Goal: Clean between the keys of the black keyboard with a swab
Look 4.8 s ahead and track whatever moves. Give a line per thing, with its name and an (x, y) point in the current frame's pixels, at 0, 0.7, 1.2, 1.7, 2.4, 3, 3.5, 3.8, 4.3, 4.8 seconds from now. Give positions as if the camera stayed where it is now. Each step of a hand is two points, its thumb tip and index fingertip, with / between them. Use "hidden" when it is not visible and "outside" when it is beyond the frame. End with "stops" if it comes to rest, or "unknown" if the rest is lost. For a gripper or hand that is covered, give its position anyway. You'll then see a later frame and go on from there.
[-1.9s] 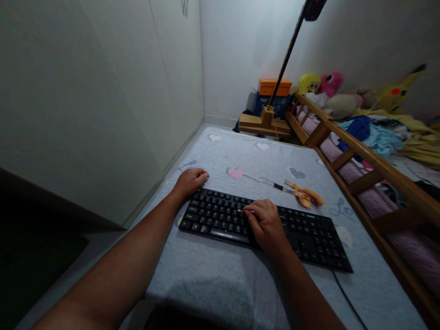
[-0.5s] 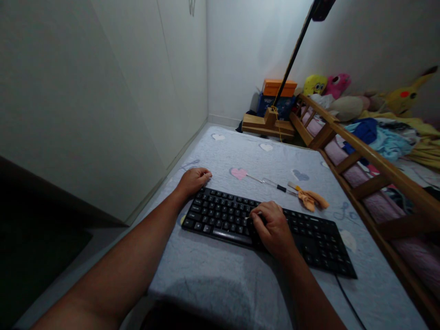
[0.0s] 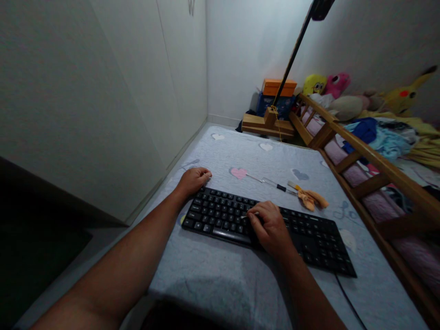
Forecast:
small cotton swab: (250, 216) (254, 213) (255, 210) (253, 211) (250, 212) (250, 211) (247, 205) (245, 205) (242, 206) (247, 206)
right hand: (251, 214)/(247, 218) (256, 211)/(253, 217) (255, 210)/(251, 213) (252, 210)/(248, 213) (249, 212)/(244, 216) (249, 211)/(245, 215) (246, 204)/(243, 210) (244, 205)/(241, 210) (241, 206)/(237, 210) (246, 206)/(242, 211)

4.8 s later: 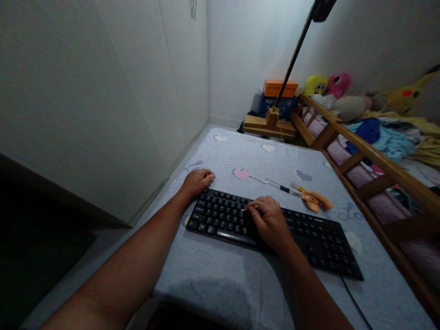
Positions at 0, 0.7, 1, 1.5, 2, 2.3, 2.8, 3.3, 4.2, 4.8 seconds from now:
small cotton swab: (251, 207) (249, 208) (246, 208) (246, 212) (246, 211) (245, 214) (247, 215) (251, 215) (250, 214) (253, 210)

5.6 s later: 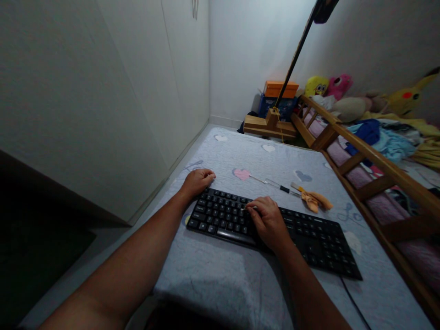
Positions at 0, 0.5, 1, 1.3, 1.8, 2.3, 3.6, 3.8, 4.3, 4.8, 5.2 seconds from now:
right hand: (249, 208)/(245, 212) (247, 210)/(242, 212) (247, 210)/(242, 213) (247, 209)/(242, 212) (251, 209)/(247, 212) (252, 212)/(248, 218) (247, 210)/(242, 213) (246, 209)/(242, 211) (241, 208)/(236, 209) (243, 207)/(238, 209) (246, 208)/(241, 212)

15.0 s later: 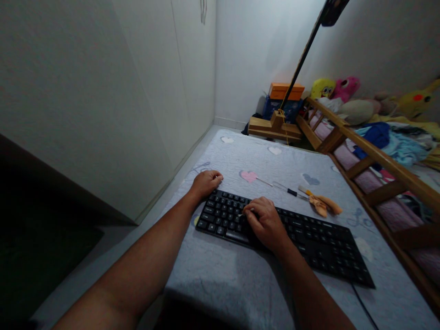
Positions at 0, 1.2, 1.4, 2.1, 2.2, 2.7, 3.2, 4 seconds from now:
small cotton swab: (246, 214) (242, 207) (241, 207) (239, 212) (238, 212) (236, 212) (237, 207) (235, 203)
right hand: (247, 211)/(243, 217) (242, 207)/(237, 209) (241, 207)/(236, 209) (239, 211)/(234, 216) (238, 211)/(233, 215) (236, 211)/(231, 215) (236, 208)/(233, 214) (235, 205)/(230, 207)

